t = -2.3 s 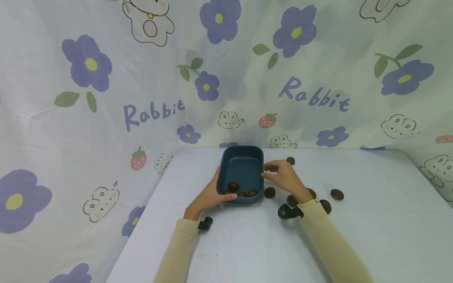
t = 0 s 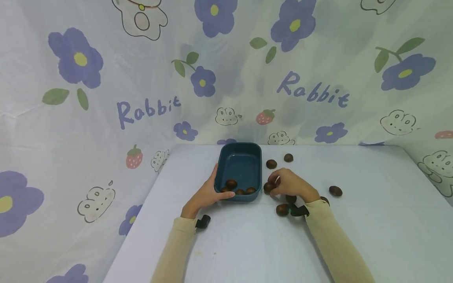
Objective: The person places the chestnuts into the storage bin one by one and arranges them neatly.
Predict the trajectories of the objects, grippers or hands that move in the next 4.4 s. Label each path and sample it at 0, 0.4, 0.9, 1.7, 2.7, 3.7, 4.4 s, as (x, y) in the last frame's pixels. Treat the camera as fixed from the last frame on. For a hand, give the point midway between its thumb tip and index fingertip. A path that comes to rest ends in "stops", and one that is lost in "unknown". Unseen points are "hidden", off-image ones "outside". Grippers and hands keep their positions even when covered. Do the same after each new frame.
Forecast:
brown chestnut: (269, 187) (269, 180) (266, 171) (251, 172) (240, 179) (239, 183) (239, 186)
right hand: (263, 190) (263, 183) (260, 173) (246, 172) (235, 182) (231, 186) (230, 180)

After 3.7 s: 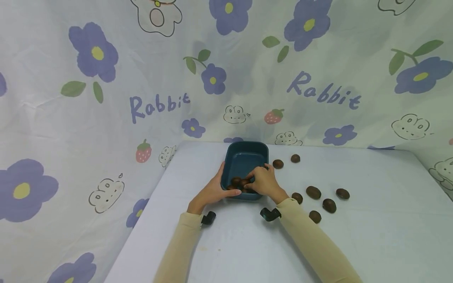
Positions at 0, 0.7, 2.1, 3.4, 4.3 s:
brown chestnut: (314, 193) (314, 193) (314, 193) (314, 190) (304, 178)
right hand: (237, 184) (237, 178) (306, 182) (309, 192) (298, 179)

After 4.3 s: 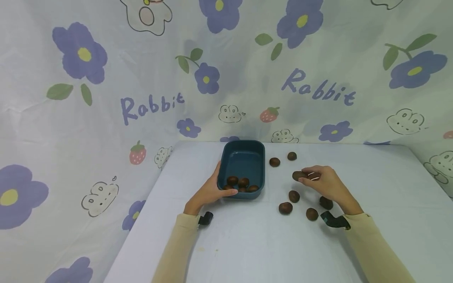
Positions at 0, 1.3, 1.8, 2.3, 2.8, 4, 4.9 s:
brown chestnut: (299, 176) (273, 166) (261, 168) (255, 174) (253, 178) stops
right hand: (294, 177) (268, 166) (255, 169) (249, 174) (247, 178) (245, 182) (269, 153)

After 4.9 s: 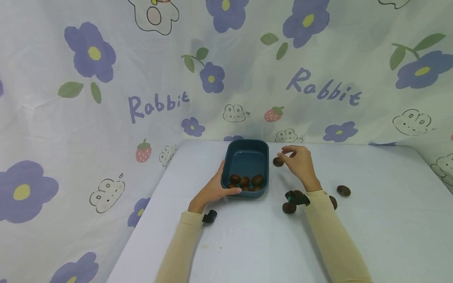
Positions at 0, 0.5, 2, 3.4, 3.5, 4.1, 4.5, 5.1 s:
brown chestnut: (278, 162) (278, 162) (279, 162) (260, 157) (257, 158) (246, 164) (243, 169) (243, 172)
right hand: (273, 152) (274, 155) (273, 163) (251, 158) (250, 159) (240, 165) (238, 170) (237, 172)

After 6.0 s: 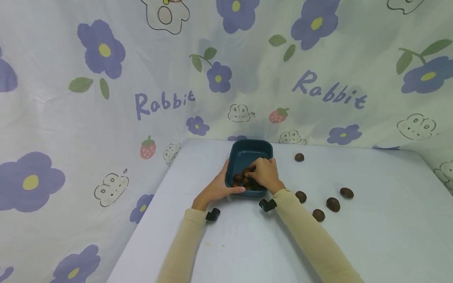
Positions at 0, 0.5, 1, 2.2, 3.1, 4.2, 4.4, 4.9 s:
brown chestnut: (347, 193) (347, 193) (347, 193) (347, 193) (348, 191) (344, 181) (338, 177) (309, 166)
right hand: (240, 172) (241, 168) (261, 156) (345, 175) (344, 195) (337, 181) (331, 178) (304, 167)

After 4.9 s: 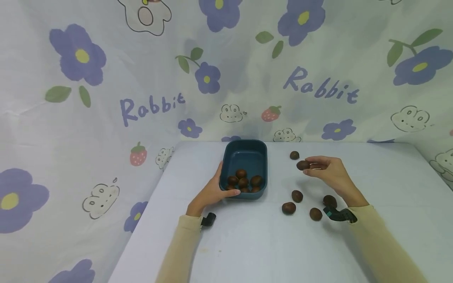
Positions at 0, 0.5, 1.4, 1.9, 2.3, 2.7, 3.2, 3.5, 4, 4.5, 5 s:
brown chestnut: (303, 165) (279, 159) (258, 164) (255, 167) (254, 169) (254, 170) (254, 171) stops
right hand: (298, 166) (275, 161) (253, 165) (249, 168) (248, 170) (248, 170) (246, 172) (246, 173) (245, 174) (246, 173) (263, 160)

